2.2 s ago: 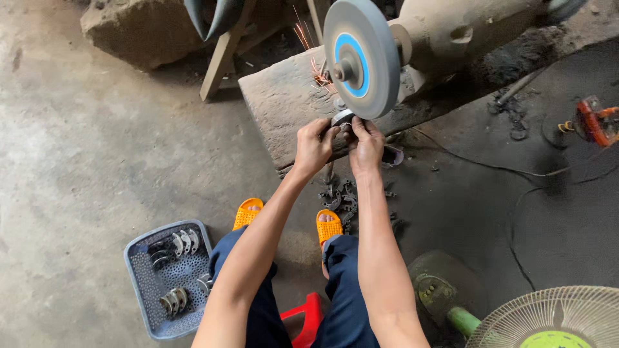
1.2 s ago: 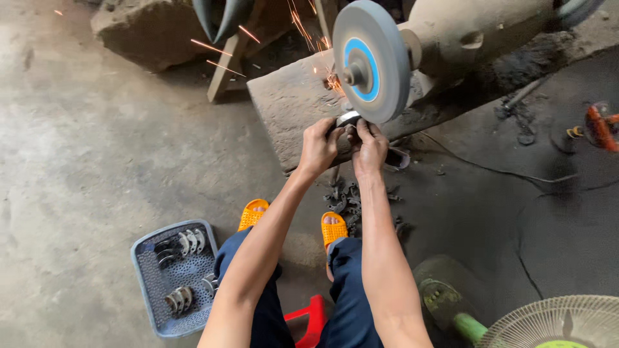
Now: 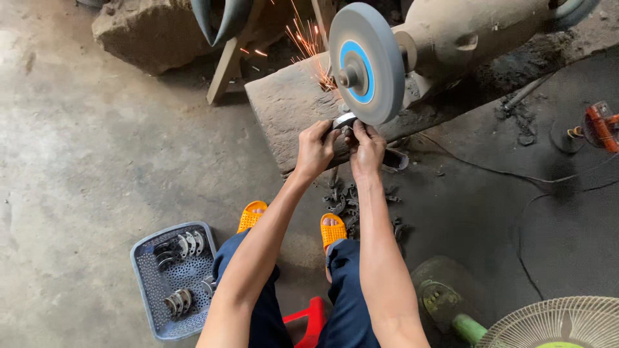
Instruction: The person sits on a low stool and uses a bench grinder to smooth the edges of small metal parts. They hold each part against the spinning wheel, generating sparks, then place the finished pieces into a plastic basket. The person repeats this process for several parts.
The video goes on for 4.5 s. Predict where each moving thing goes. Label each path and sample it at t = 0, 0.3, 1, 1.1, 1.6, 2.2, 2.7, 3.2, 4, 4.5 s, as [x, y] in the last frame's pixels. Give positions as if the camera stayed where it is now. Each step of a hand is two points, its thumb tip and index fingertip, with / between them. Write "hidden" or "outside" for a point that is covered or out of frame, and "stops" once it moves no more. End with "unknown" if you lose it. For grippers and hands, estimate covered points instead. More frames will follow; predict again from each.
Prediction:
left hand: [339, 129]/[336, 129] [349, 127]/[345, 125] [349, 137]/[347, 135] [346, 138]/[344, 138] [338, 136]/[337, 135] [324, 135]/[322, 133] [338, 136]/[339, 134] [329, 134]/[329, 133] [327, 137]/[327, 132] [333, 136]/[334, 133]
right hand: [355, 121]/[355, 122] [364, 117]/[364, 117] [366, 120]/[366, 117] [363, 118]/[362, 118] [355, 119]/[352, 123] [340, 118]/[339, 118] [356, 122]/[356, 125] [347, 120]/[347, 124] [346, 125]/[345, 126] [351, 123]/[351, 125]

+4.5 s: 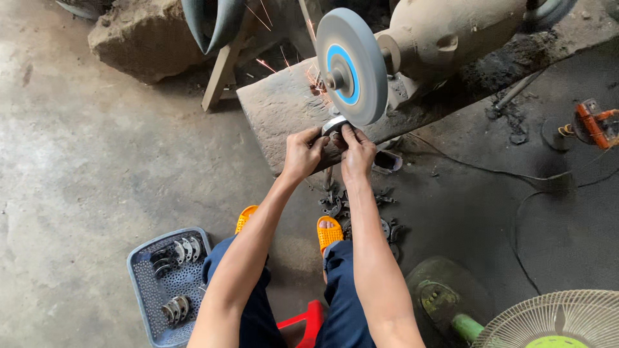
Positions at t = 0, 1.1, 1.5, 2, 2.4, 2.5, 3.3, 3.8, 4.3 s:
left hand: [326, 138]/[327, 134] [320, 136]/[321, 134] [314, 136]/[314, 131] [334, 139]/[334, 140] [324, 137]/[324, 136] [325, 136]/[326, 137] [314, 137]/[313, 131] [319, 139]/[320, 134] [326, 136]/[326, 133]
right hand: [343, 124]/[343, 127] [340, 123]/[341, 126] [333, 124]/[333, 125] [352, 125]/[353, 127] [341, 123]/[341, 125] [344, 123]/[343, 125] [330, 124]/[331, 126] [336, 125]/[336, 127] [343, 124]/[343, 127]

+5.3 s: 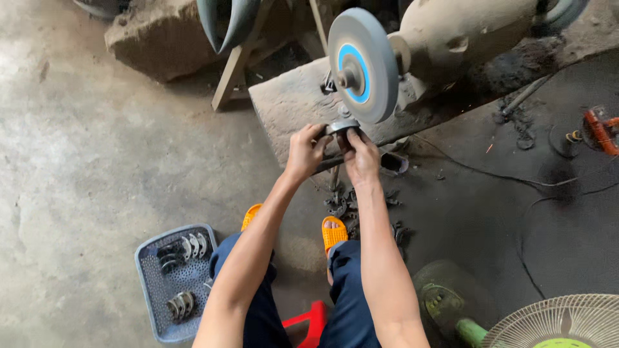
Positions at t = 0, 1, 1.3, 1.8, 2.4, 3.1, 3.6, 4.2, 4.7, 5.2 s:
curved metal brake shoe: [341, 126] [344, 125] [351, 127] [349, 126] [353, 132] [353, 128] [352, 124] [360, 125] [350, 124] [363, 127]
left hand: [330, 136]/[328, 127] [335, 137]/[332, 144] [343, 137]/[340, 140] [342, 138]/[341, 137] [345, 139]/[344, 136] [348, 132]/[347, 131] [345, 130]/[342, 125] [356, 125]/[354, 125] [345, 133]/[345, 133] [360, 125]/[359, 127]
right hand: [350, 128]/[350, 127] [354, 123]/[357, 123] [365, 123]/[366, 124] [358, 127]/[362, 120] [363, 126]/[368, 129] [368, 122]/[368, 122] [364, 126]/[364, 125] [375, 123]/[375, 123] [363, 120]/[364, 119] [381, 121]/[381, 122]

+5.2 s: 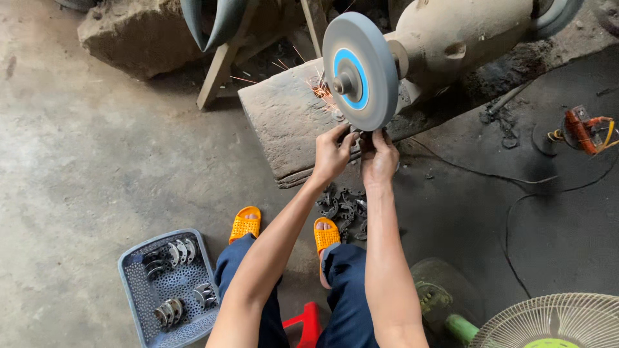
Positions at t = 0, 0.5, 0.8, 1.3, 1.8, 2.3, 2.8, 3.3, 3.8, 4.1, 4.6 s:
curved metal brake shoe: [359, 132] [362, 131] [345, 129] [351, 137] [352, 137] [350, 137] [349, 140] [345, 141] [337, 137] [351, 136] [350, 135]
left hand: [357, 131]/[356, 133] [361, 130]/[359, 128] [339, 139]/[337, 140] [347, 144]/[345, 143] [346, 149]/[340, 153] [344, 149]/[339, 137] [342, 151]/[339, 141] [338, 151]/[337, 145] [322, 149]/[320, 147] [346, 145]/[343, 140] [346, 141]/[343, 145]
right hand: [377, 126]/[377, 127] [380, 125]/[379, 126] [356, 126]/[356, 126] [363, 133]/[371, 123] [369, 125]/[369, 126] [360, 132]/[364, 128] [355, 132]/[360, 127] [352, 136]/[360, 132] [341, 136]/[342, 132] [364, 134]/[364, 132] [365, 131]/[363, 131]

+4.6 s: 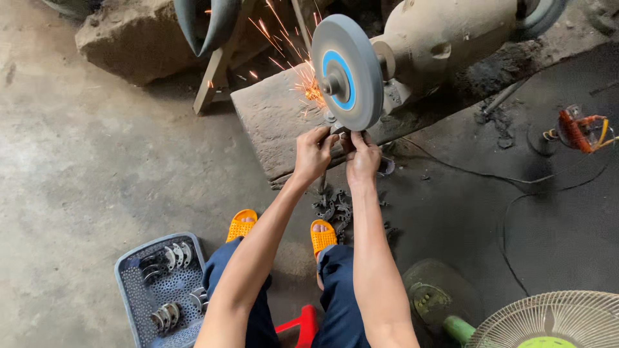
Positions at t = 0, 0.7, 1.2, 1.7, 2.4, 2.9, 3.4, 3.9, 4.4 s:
curved metal brake shoe: [339, 130] [336, 126] [339, 131] [333, 128] [330, 131] [329, 128] [321, 129] [329, 129] [317, 124]
left hand: [336, 136]/[332, 139] [330, 131]/[329, 128] [329, 144]/[328, 136] [323, 138]/[323, 137] [317, 144]/[315, 138] [316, 144]/[318, 145] [309, 143]/[308, 136] [320, 144]/[321, 140] [299, 145]/[303, 142]
right hand: [354, 127]/[353, 126] [348, 127]/[348, 126] [346, 133]/[347, 131] [342, 128]/[342, 127] [334, 134]/[336, 134] [335, 129]/[335, 131] [326, 130]/[326, 131] [338, 131]/[338, 132] [323, 125]/[327, 126]

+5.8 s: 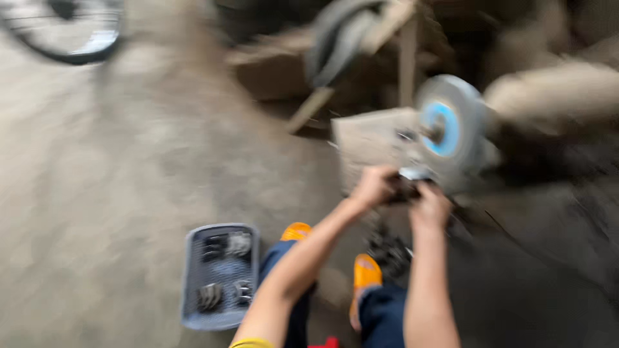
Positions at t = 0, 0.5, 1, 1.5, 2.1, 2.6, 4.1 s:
curved metal brake shoe: [414, 175] [406, 161] [406, 158] [404, 157] [395, 159] [405, 157] [404, 158]
left hand: [401, 185]/[400, 179] [396, 172]/[397, 168] [393, 168]/[394, 167] [391, 167]/[392, 161] [380, 168]/[383, 159] [390, 169]/[392, 164] [396, 167]/[397, 160]
right hand: [421, 180]/[426, 183] [413, 165]/[413, 166] [412, 162]/[411, 162] [408, 160]/[408, 161] [398, 163]/[400, 162] [409, 161]/[409, 163] [412, 162]/[411, 165]

